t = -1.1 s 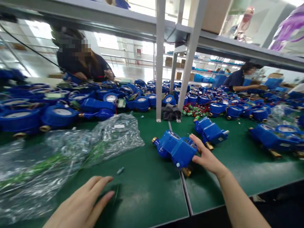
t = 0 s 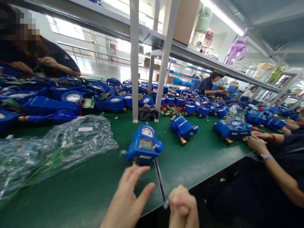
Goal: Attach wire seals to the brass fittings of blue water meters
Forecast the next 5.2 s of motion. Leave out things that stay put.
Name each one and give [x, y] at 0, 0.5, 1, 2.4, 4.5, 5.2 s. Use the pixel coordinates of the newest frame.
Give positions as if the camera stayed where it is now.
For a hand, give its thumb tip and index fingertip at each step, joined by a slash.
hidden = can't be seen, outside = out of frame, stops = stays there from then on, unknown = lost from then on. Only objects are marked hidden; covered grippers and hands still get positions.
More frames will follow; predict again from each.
blue water meter with brass fittings: [144, 146] [158, 143] stops
light blue seal with green wire: [166, 205] [200, 200] hidden hidden [173, 165] [169, 168]
left hand: [154, 179]/[148, 168] [154, 155]/[152, 135] [155, 149]/[153, 134] [160, 173]/[163, 170] unknown
right hand: [187, 198]/[177, 192] [203, 185]/[199, 182] [202, 178]/[199, 175] [169, 143]/[173, 149] [170, 168]/[173, 161] [169, 174]/[170, 168]

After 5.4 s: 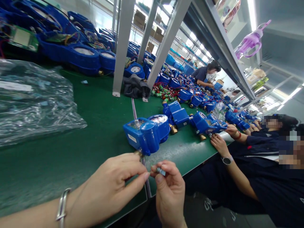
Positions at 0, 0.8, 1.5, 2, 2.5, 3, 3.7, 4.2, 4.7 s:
light blue seal with green wire: [161, 171] [161, 173] [154, 178] [152, 178] [150, 176] [147, 178] [148, 183] [146, 179] [149, 177]
left hand: [147, 173]/[141, 186] [147, 175]/[143, 188] [144, 174]/[149, 178] [146, 171]/[146, 162] [149, 176]/[151, 182] [151, 174]/[147, 189] [149, 179]/[145, 192] [148, 176]/[144, 187] [151, 172]/[150, 179]
right hand: [157, 178]/[163, 170] [156, 181]/[162, 172] [150, 185]/[155, 174] [152, 181]/[154, 172] [151, 180]/[154, 172] [147, 186]/[147, 175] [151, 179]/[148, 195] [149, 180]/[149, 192] [152, 168]/[140, 190]

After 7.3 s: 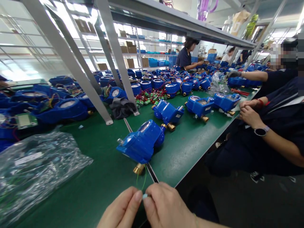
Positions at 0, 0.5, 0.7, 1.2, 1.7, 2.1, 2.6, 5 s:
blue water meter with brass fittings: [142, 142] [142, 142] [142, 142] [142, 142] [142, 142] [142, 142] [142, 142] [85, 136]
blue water meter with brass fittings: [168, 113] [168, 113] [168, 113] [168, 113] [168, 113] [168, 113] [168, 113] [160, 113]
light blue seal with green wire: [145, 196] [143, 191] [142, 188] [144, 184] [144, 178] [144, 175] [144, 170] hidden
right hand: [149, 199]/[147, 206] [145, 195]/[145, 197] [145, 192]/[143, 202] [146, 181]/[143, 197] [147, 176]/[143, 188] [146, 170]/[143, 184] [149, 169]/[148, 178] [159, 121]/[168, 111]

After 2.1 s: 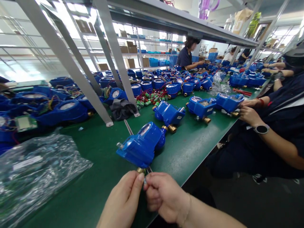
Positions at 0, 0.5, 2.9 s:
blue water meter with brass fittings: [142, 145] [142, 145] [82, 141]
blue water meter with brass fittings: [169, 114] [169, 114] [160, 115]
left hand: [145, 176]/[142, 189] [146, 171]/[144, 184] [102, 147]/[69, 145]
right hand: [147, 177]/[144, 192] [150, 175]/[149, 185] [160, 124]/[169, 113]

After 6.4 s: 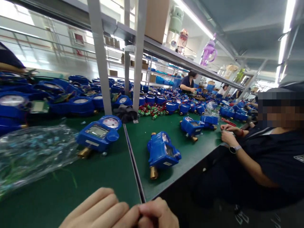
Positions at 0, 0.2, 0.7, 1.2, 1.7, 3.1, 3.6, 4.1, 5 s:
light blue seal with green wire: hidden [173, 178] [158, 155] [157, 154] [156, 156] [153, 160] [164, 166] [161, 168] [149, 172]

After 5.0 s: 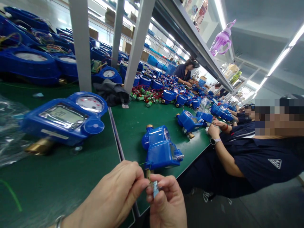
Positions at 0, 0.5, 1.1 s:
left hand: [145, 180]/[138, 191] [145, 182]/[139, 194] [145, 187]/[140, 198]
right hand: [159, 197]/[160, 189] [157, 197]/[160, 190] [148, 208]/[162, 180]

